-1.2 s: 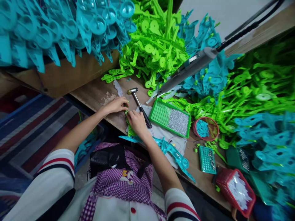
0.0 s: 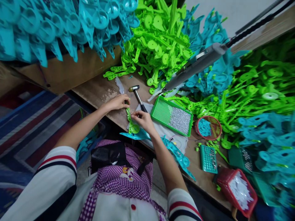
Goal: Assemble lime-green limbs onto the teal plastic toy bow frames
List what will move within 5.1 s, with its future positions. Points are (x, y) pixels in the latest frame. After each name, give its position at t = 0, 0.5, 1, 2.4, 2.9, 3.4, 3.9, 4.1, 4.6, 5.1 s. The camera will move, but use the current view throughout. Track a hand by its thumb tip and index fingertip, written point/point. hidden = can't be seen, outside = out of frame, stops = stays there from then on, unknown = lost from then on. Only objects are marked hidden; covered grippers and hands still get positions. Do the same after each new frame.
lime-green limb half with ribbed interior: (130, 120) (130, 120) (130, 120) (132, 122) (133, 123) (136, 123) (135, 113) stops
teal toy bow frame: (165, 144) (165, 144) (165, 144) (165, 144) (165, 146) (166, 146) (167, 146) (166, 145) (167, 145) (170, 148)
left hand: (128, 107)/(129, 105) (128, 107)/(128, 105) (128, 107)/(129, 105) (128, 107)/(128, 105) (128, 107)/(127, 105) (131, 106)/(132, 106) (137, 132)/(142, 134) stops
right hand: (131, 116)/(131, 116) (129, 118)/(129, 118) (129, 118)/(130, 115) (139, 131)/(134, 125) (143, 137)/(137, 130) (145, 138)/(139, 133) (147, 135)/(142, 132) (147, 134)/(144, 131) (150, 135)/(149, 132) (155, 136)/(153, 134)

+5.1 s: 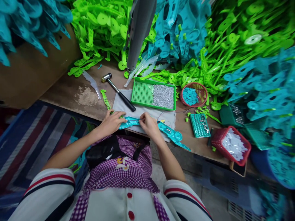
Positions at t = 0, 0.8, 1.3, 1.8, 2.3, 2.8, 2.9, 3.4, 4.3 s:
lime-green limb half with ribbed interior: (107, 103) (110, 109) stops
teal toy bow frame: (159, 126) (158, 126) (153, 125) stops
clear curved plastic insert: hidden hidden (124, 76) (102, 114) (105, 109) (106, 110) (105, 109) (107, 110) (109, 111)
left hand: (121, 121)/(127, 123) (119, 100)/(124, 99) (121, 80)/(119, 80) (93, 110)/(89, 102) (105, 108)/(101, 101) (106, 106)/(101, 100) (106, 105)/(101, 99) (108, 108)/(102, 97) (108, 110)/(106, 100)
right hand: (141, 120)/(139, 118) (140, 121)/(136, 119) (141, 124)/(136, 123) (114, 123)/(111, 115) (123, 120)/(120, 112) (120, 121)/(118, 116) (120, 121)/(118, 116) (119, 121)/(111, 114) (122, 121)/(114, 115)

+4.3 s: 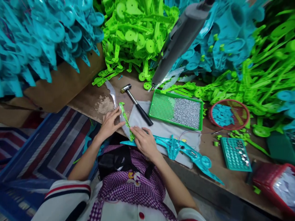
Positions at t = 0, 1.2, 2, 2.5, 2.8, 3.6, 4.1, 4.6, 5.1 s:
thin screwdriver: hidden (224, 134) (230, 129) (179, 119) (136, 111) (125, 112) (124, 98) (123, 100) (134, 100)
left hand: (123, 121)/(122, 111) (115, 117)/(111, 108) (115, 116)/(110, 110) (132, 144)/(132, 130) (132, 144)/(135, 129) (131, 143)/(136, 130) (129, 143)/(135, 131) stops
right hand: (136, 135)/(129, 128) (205, 144)/(201, 138) (226, 125)/(235, 124) unknown

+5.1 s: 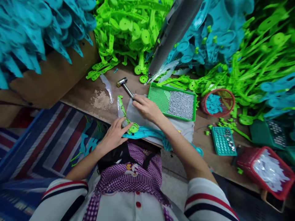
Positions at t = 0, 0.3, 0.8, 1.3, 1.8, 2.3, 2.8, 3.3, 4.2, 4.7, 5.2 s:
thin screwdriver: (134, 94) (141, 94) stops
smooth lime-green limb cover: hidden hidden (98, 72) (100, 78) (93, 93) (88, 101) (127, 130) (138, 124) (126, 115) (126, 115) (126, 113)
lime-green limb piece with round end: hidden hidden (101, 65) (101, 65) (98, 88) (96, 89) (91, 81) stops
clear curved plastic insert: (108, 86) (108, 86) (108, 86) (108, 86) (108, 86) (108, 86) (110, 101) (102, 92) stops
left hand: (126, 135)/(133, 124) (125, 134)/(132, 124) (127, 139)/(133, 125) (95, 89)/(96, 85) (91, 110)/(94, 110) (76, 122)/(74, 121) (98, 110)/(100, 102) (107, 99)/(111, 94) (121, 100)/(124, 96) (122, 100)/(125, 97) (123, 98)/(124, 98)
right hand: (138, 105)/(130, 103) (128, 110)/(118, 103) (128, 111)/(118, 103) (131, 129)/(122, 121) (121, 121)/(111, 114) (132, 120)/(128, 104) (141, 140)/(137, 137) (146, 132)/(143, 130) (131, 121)/(127, 121) (129, 123)/(128, 119) (124, 133)/(123, 124)

